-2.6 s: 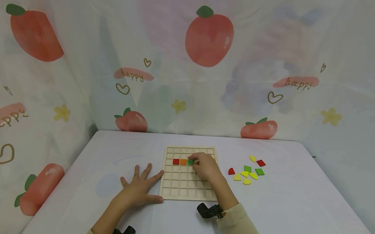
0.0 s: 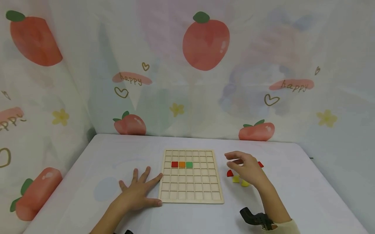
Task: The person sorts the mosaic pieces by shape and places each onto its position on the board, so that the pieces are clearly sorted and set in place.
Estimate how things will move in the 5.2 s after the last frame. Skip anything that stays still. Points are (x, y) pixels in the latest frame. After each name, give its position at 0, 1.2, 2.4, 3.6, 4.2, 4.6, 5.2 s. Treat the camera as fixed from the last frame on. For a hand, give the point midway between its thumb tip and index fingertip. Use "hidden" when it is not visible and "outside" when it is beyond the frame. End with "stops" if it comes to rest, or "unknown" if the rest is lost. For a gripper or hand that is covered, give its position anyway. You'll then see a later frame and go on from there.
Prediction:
right hand: (232, 159) (257, 153) (266, 159) (268, 170) (268, 170) (266, 168) (261, 162)

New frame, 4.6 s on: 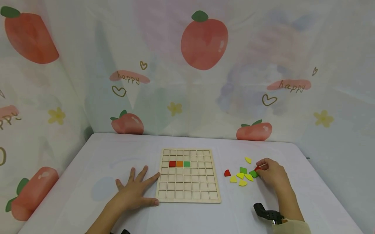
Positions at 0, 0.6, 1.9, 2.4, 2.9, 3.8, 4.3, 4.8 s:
red square tile: (257, 168) (253, 165) (241, 160) (238, 159) (234, 159) (219, 158) (213, 158) (208, 154)
right hand: (263, 168) (259, 162) (249, 154) (246, 153) (242, 154) (226, 154) (220, 153) (215, 150)

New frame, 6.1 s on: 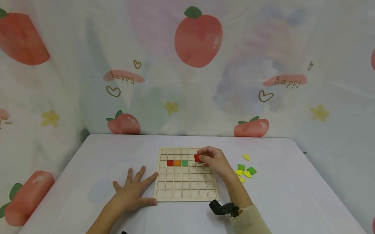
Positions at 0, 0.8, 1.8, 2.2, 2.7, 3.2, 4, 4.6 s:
red square tile: (198, 158) (195, 160) (195, 163) (195, 163) (195, 162) stops
right hand: (205, 154) (202, 158) (202, 161) (201, 160) (202, 160) (202, 162) (199, 168) (207, 157)

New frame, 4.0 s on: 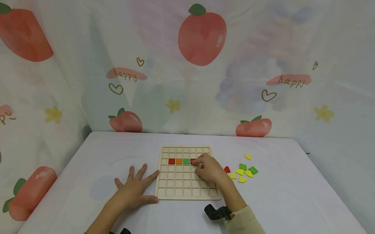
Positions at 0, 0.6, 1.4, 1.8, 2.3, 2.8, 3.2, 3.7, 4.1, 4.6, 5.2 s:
right hand: (201, 166) (208, 156) (244, 150) (246, 152) (248, 154) (251, 157) (255, 162) (256, 167) stops

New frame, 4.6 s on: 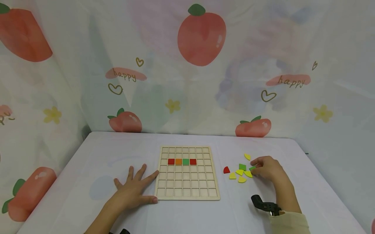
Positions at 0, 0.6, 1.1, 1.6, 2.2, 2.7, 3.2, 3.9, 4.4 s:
green square tile: (253, 170) (253, 167) (250, 164) (242, 160) (234, 160) (231, 160) (226, 162) (217, 164) (212, 161)
right hand: (257, 168) (256, 167) (255, 162) (247, 156) (239, 155) (236, 156) (231, 157) (222, 159) (217, 158)

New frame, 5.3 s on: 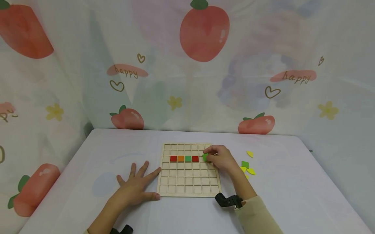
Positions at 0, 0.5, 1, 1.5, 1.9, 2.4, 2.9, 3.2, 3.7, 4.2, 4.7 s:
right hand: (212, 155) (210, 155) (209, 155) (208, 155) (215, 154) (233, 148) (243, 147) (247, 147) (249, 154) (250, 160) (249, 162)

